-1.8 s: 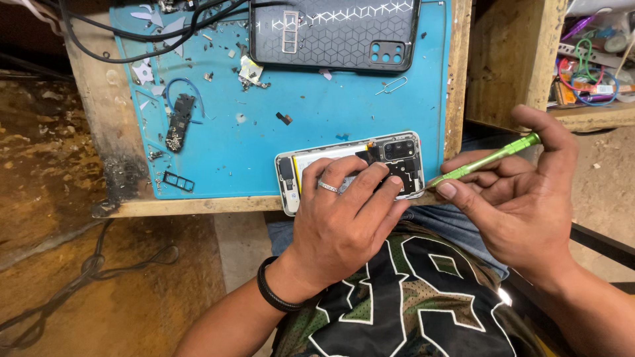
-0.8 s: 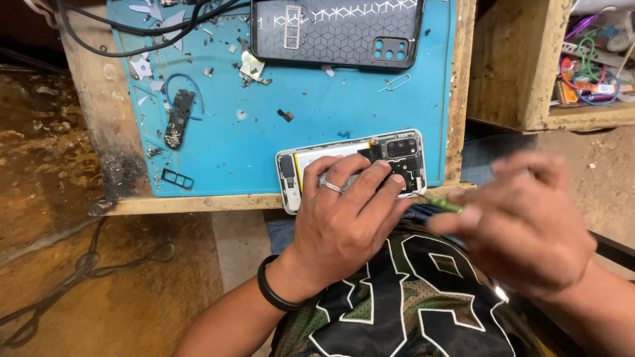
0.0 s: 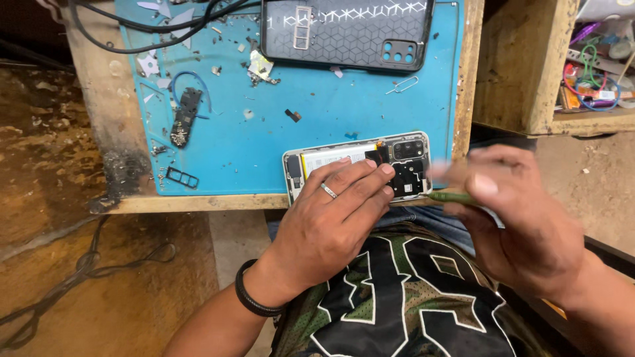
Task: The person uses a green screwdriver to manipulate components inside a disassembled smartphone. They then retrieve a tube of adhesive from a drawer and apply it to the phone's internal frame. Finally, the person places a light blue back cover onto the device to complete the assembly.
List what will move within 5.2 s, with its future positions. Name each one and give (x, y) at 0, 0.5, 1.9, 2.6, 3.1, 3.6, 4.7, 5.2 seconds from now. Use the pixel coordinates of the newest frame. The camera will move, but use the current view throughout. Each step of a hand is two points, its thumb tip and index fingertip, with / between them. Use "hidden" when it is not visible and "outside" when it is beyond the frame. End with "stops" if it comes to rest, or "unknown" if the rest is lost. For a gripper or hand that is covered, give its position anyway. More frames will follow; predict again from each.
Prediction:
green screwdriver: (456, 198) (443, 198) (466, 131) (454, 171) (457, 175) (407, 206) (424, 228) (567, 151)
left hand: (377, 208)/(387, 190) (381, 212)/(378, 192) (376, 211)/(368, 193) (377, 207)/(370, 193) (375, 208)/(373, 193) (377, 210)/(369, 195) (376, 213)/(369, 196) (346, 220)/(348, 142)
right hand: (454, 212)/(480, 190) (432, 227)/(470, 191) (440, 150)/(504, 83) (429, 188)/(485, 133) (428, 192)/(488, 140) (405, 225)/(417, 195) (411, 244)/(397, 231) (542, 156)/(543, 142)

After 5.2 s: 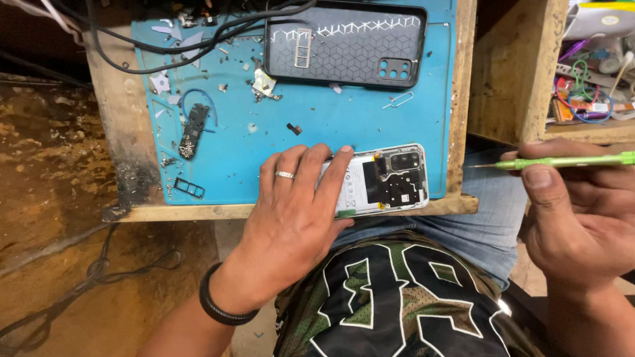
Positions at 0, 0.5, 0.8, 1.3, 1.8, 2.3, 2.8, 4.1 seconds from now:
green screwdriver: (561, 162) (581, 157) (510, 44) (369, 1) (470, 98) (470, 133) (469, 137) (413, 165)
opened white smartphone: (355, 183) (364, 201) (324, 202) (332, 196) (335, 192) (343, 188) stops
left hand: (345, 226)/(346, 150) (350, 235)/(331, 178) (297, 218)/(317, 192) (345, 227)/(344, 202) (348, 222)/(341, 202) (376, 226)/(382, 225) (395, 237)/(373, 178) (398, 226)/(380, 164)
right hand: (536, 166)/(538, 152) (564, 162)/(558, 147) (476, 69)/outside (353, 26)/outside (456, 105)/(504, 48) (453, 141)/(507, 89) (450, 147)/(502, 97) (435, 177)/(428, 162)

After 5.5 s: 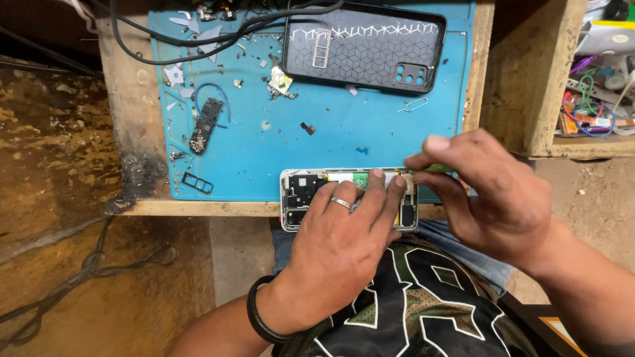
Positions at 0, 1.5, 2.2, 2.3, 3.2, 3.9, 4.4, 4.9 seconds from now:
green screwdriver: (439, 169) (490, 121) (422, 167) (421, 167) (438, 173) (394, 12) (486, 39) (476, 169)
left hand: (397, 234)/(400, 176) (368, 230)/(381, 196) (364, 238)/(375, 224) (366, 240)/(375, 227) (364, 240)/(369, 232) (371, 237)/(370, 223) (370, 232)/(377, 211) (390, 237)/(395, 199)
right hand: (427, 172)/(434, 136) (463, 143)/(447, 114) (406, 181)/(417, 191) (406, 184)/(415, 193) (428, 204)/(412, 193) (376, 37)/outside (457, 72)/outside (448, 185)/(511, 131)

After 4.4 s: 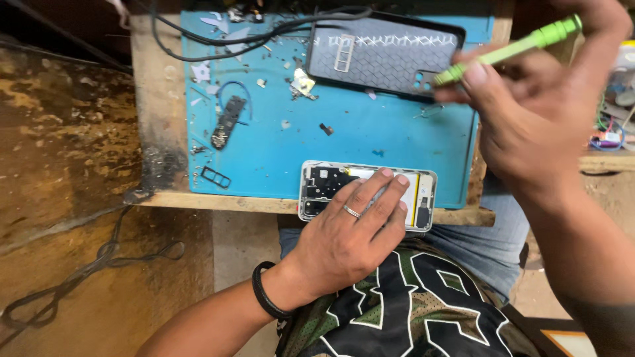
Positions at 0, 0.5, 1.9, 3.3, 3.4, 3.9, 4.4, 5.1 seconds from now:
green screwdriver: (504, 52) (492, 173) (466, 201) (410, 26) (419, 26) (428, 39) (435, 30) (487, 179)
opened white smartphone: (367, 196) (363, 196) (362, 195) (356, 204) (356, 203) (357, 201) (357, 202) (359, 193)
left hand: (390, 229)/(397, 209) (409, 235)/(415, 198) (406, 233)/(413, 198) (401, 242)/(405, 209) (401, 241)/(406, 209) (405, 239)/(401, 208) (404, 242)/(400, 208) (406, 233)/(397, 208)
right hand: (477, 80)/(556, 17) (465, 188)/(526, 137) (462, 205)/(473, 181) (391, 44)/outside (399, 44)/outside (410, 53)/(466, 7) (418, 43)/outside (465, 190)/(517, 147)

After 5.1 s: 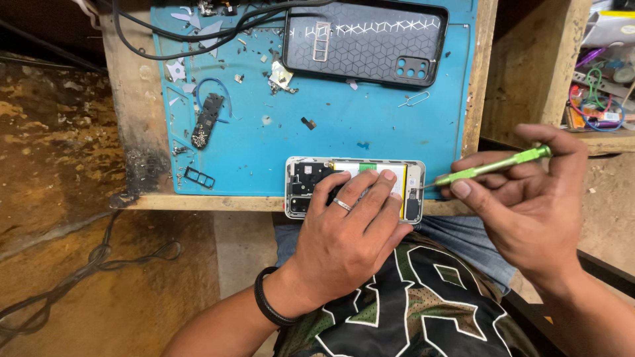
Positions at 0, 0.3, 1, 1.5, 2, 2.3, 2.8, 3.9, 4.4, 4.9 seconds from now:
green screwdriver: (488, 169) (483, 172) (481, 172) (482, 175) (442, 208) (452, 194) (444, 196) (468, 91) (399, 5) (501, 129)
left hand: (405, 229)/(394, 203) (406, 230)/(394, 204) (405, 232)/(405, 195) (404, 231)/(405, 196) (403, 231)/(401, 196) (404, 232)/(400, 198) (401, 231)/(399, 195) (393, 234)/(401, 206) (394, 235)/(399, 204) (379, 228)/(401, 200)
right hand: (466, 181)/(519, 133) (461, 184)/(510, 137) (459, 186)/(508, 139) (459, 187)/(512, 141) (444, 225)/(459, 201) (449, 202)/(456, 169) (437, 213)/(454, 176) (427, 122)/(490, 51) (397, 29)/outside (469, 147)/(533, 81)

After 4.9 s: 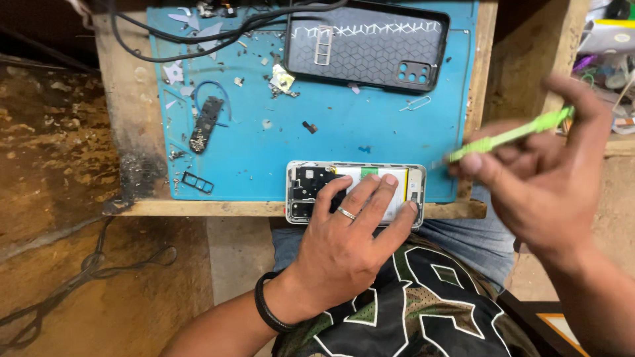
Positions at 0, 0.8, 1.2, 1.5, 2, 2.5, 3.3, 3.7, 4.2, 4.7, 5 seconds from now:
green screwdriver: (506, 137) (487, 180) (493, 200) (458, 213) (463, 208) (466, 207) (396, 8) (476, 49) (489, 190) (481, 197) (483, 199)
left hand: (385, 233)/(407, 206) (388, 230)/(409, 206) (389, 229)/(409, 208) (398, 229)/(406, 205) (403, 232)/(396, 205) (403, 233)/(397, 207) (402, 238)/(396, 212) (404, 233)/(395, 210) (408, 225)/(392, 205) stops
right hand: (474, 154)/(539, 91) (463, 196)/(520, 134) (459, 212)/(528, 161) (459, 230)/(483, 204) (456, 223)/(480, 193) (441, 221)/(484, 182) (377, 29)/outside (445, 78)/(522, 12) (464, 209)/(522, 151) (456, 216)/(512, 158) (457, 216)/(514, 160)

